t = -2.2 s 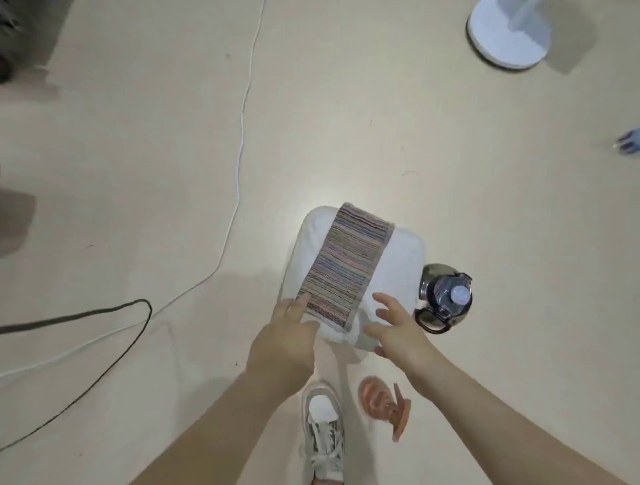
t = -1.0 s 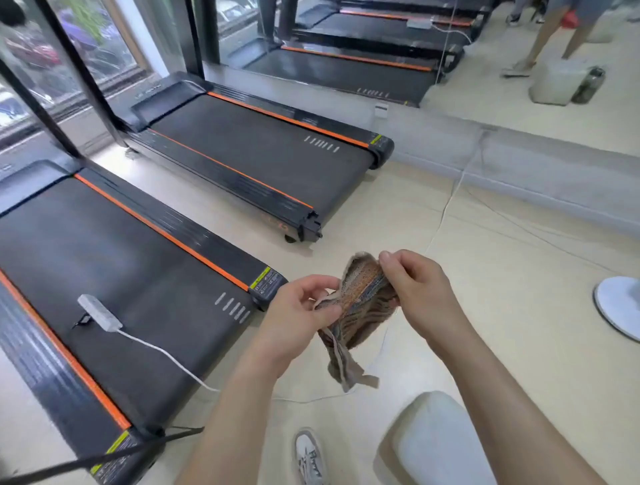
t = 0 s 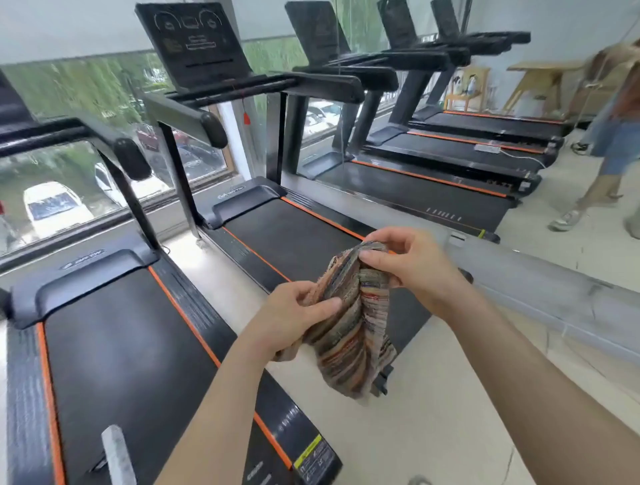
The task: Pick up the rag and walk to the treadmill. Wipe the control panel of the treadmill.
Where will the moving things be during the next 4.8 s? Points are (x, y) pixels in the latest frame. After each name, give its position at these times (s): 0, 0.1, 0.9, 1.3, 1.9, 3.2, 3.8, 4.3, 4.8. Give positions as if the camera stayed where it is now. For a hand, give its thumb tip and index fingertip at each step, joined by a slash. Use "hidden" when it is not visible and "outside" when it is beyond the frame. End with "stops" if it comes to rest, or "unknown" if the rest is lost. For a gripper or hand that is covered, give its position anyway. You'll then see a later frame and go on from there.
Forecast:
striped cloth rag: (350, 318) (365, 250) (279, 113) (262, 103) (248, 69) (203, 64) (193, 84) (195, 84) (198, 80)
left hand: (345, 297)/(335, 304) (346, 240)/(345, 266) (273, 116)/(269, 98) (254, 84)/(256, 85) (242, 66)/(247, 75) (196, 67)/(190, 61) (198, 86)/(193, 89) (199, 85)/(195, 89) (199, 83)/(197, 84)
right hand: (360, 253)/(361, 247) (380, 201)/(381, 196) (286, 121)/(288, 99) (260, 87)/(253, 94) (250, 58)/(248, 71) (210, 65)/(205, 62) (206, 95)/(201, 92) (204, 86)/(203, 92) (203, 83)/(197, 81)

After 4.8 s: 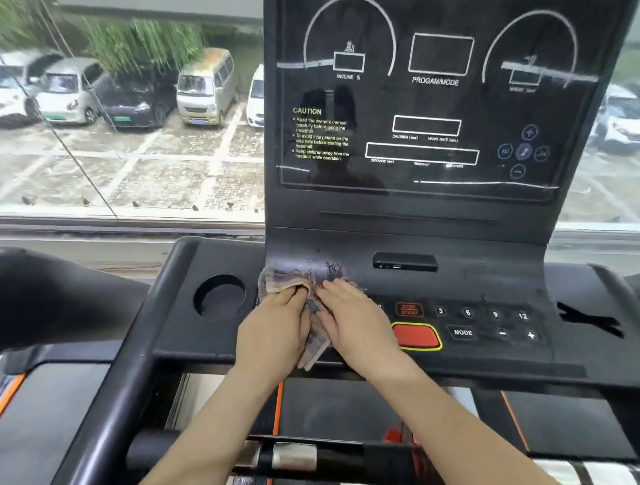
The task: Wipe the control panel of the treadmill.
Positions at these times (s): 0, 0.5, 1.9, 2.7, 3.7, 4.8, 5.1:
striped cloth rag: (308, 302) (311, 257) (389, 220) (339, 228) (310, 267) (341, 300) (303, 311)
left hand: (305, 311)/(306, 296) (287, 253)/(278, 235) (382, 228)/(385, 216) (321, 230)/(320, 215) (268, 263)/(260, 249) (259, 289)/(265, 266) (261, 292)/(269, 268)
right hand: (322, 308)/(318, 279) (346, 258)/(347, 250) (409, 227)/(405, 209) (370, 221)/(360, 215) (310, 270)/(300, 258) (342, 286)/(331, 274) (309, 318)/(304, 300)

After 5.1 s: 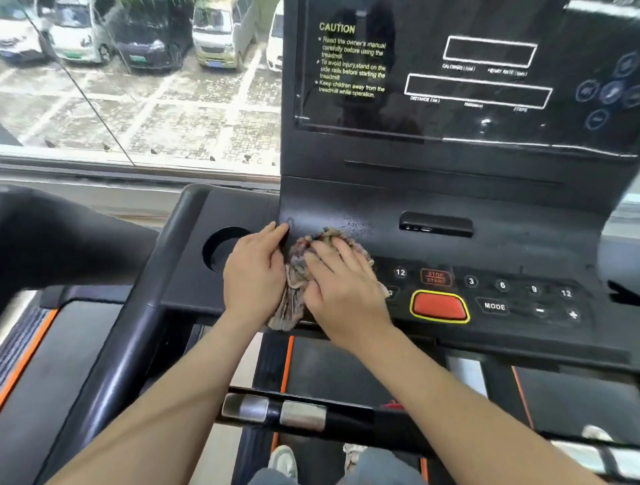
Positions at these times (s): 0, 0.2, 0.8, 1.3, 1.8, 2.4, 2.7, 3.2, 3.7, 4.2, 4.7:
striped cloth rag: (318, 272) (400, 284) (460, 291) (438, 289) (370, 271) (367, 274) (340, 266) (340, 285) (407, 292) (408, 307) (468, 277)
left hand: (274, 248)/(283, 223) (290, 252)/(284, 226) (286, 251)/(285, 227) (306, 250)/(289, 232) (310, 250)/(284, 224) (310, 252)/(287, 226) (280, 255)/(284, 234) (274, 254)/(285, 232) (331, 280)/(288, 236) (345, 272)/(287, 242) (423, 293)/(400, 256)
right hand: (325, 280)/(320, 261) (402, 293)/(392, 277) (445, 294)/(436, 278) (424, 295)/(410, 280) (354, 274)/(339, 258) (359, 278)/(343, 266) (326, 270)/(306, 251) (336, 288)/(317, 278) (397, 305)/(375, 280) (409, 326)/(379, 306) (459, 293)/(432, 269)

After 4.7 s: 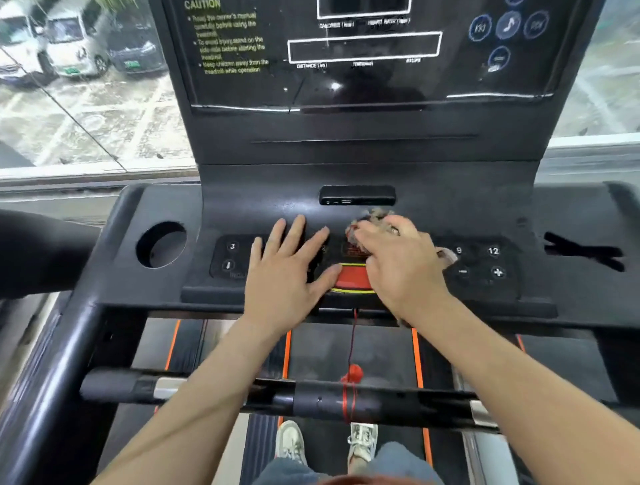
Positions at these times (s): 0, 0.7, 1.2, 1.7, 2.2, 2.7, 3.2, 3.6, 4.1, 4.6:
striped cloth rag: (385, 245) (429, 254) (438, 272) (475, 265) (487, 241) (435, 268) (450, 259) (459, 244) (483, 255) (437, 252)
left hand: (339, 266)/(324, 231) (338, 266)/(335, 231) (402, 300)/(392, 254) (402, 298)/(388, 250) (450, 298)/(442, 245) (405, 304)/(413, 266) (389, 306)/(392, 265) (426, 300)/(426, 263) (410, 272)/(401, 251) (402, 271)/(401, 246)
right hand: (373, 262)/(353, 241) (414, 259)/(399, 242) (425, 288)/(404, 263) (460, 279)/(449, 246) (462, 239)/(476, 209) (422, 278)/(422, 248) (441, 265)/(433, 230) (453, 253)/(440, 220) (478, 258)/(461, 240) (428, 248)/(410, 235)

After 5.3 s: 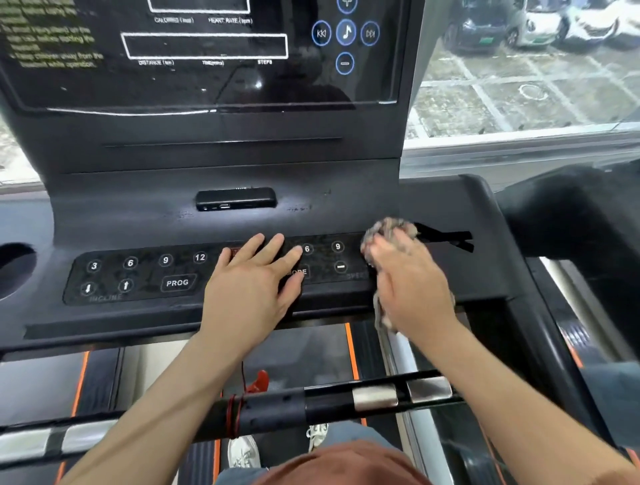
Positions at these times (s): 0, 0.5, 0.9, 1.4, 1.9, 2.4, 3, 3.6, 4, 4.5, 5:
striped cloth rag: (392, 258) (308, 282) (308, 273) (372, 228) (371, 216) (265, 207) (302, 246) (332, 237) (285, 210) (134, 179) (218, 174)
left hand: (296, 273)/(292, 254) (263, 278)/(283, 247) (269, 276)/(281, 250) (268, 271)/(271, 246) (254, 249)/(255, 230) (216, 252)/(223, 231) (208, 255)/(214, 237) (210, 252)/(216, 236) (212, 260)/(220, 240) (105, 214)/(117, 186) (150, 180)/(148, 146)
right hand: (389, 267)/(376, 248) (301, 312)/(290, 283) (294, 303)/(291, 273) (350, 233)/(342, 208) (367, 217)/(345, 195) (262, 217)/(241, 205) (298, 239)/(284, 225) (336, 225)/(312, 204) (291, 213)/(256, 190) (126, 168)/(101, 154) (228, 155)/(217, 150)

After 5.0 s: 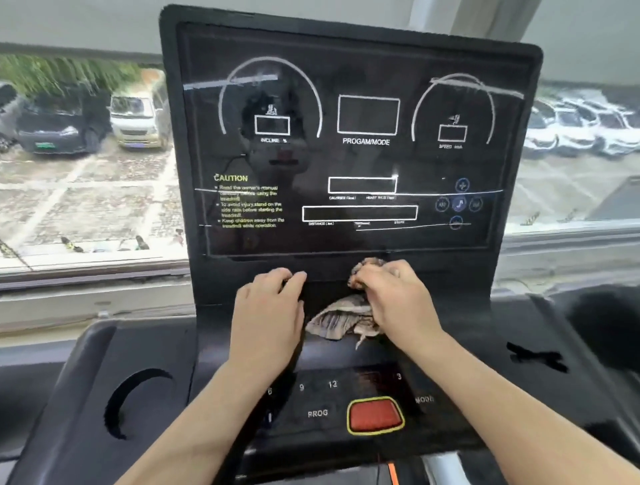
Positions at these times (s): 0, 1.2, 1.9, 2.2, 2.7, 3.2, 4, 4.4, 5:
striped cloth rag: (352, 305) (391, 264) (366, 224) (342, 199) (248, 183) (204, 156) (199, 76) (209, 80) (185, 169)
left hand: (293, 310)/(296, 281) (356, 317)/(366, 281) (318, 301)/(328, 279) (274, 303)/(287, 278) (208, 256)/(201, 227) (176, 192)/(184, 177) (183, 166)/(193, 154) (183, 167)/(186, 155) (181, 216)/(204, 236)
right hand: (364, 290)/(350, 284) (386, 270)/(363, 242) (361, 234)/(345, 196) (341, 199)/(316, 172) (244, 170)/(223, 170) (196, 128)/(180, 126) (177, 60)/(168, 9) (184, 48)/(202, 11) (151, 177)/(165, 186)

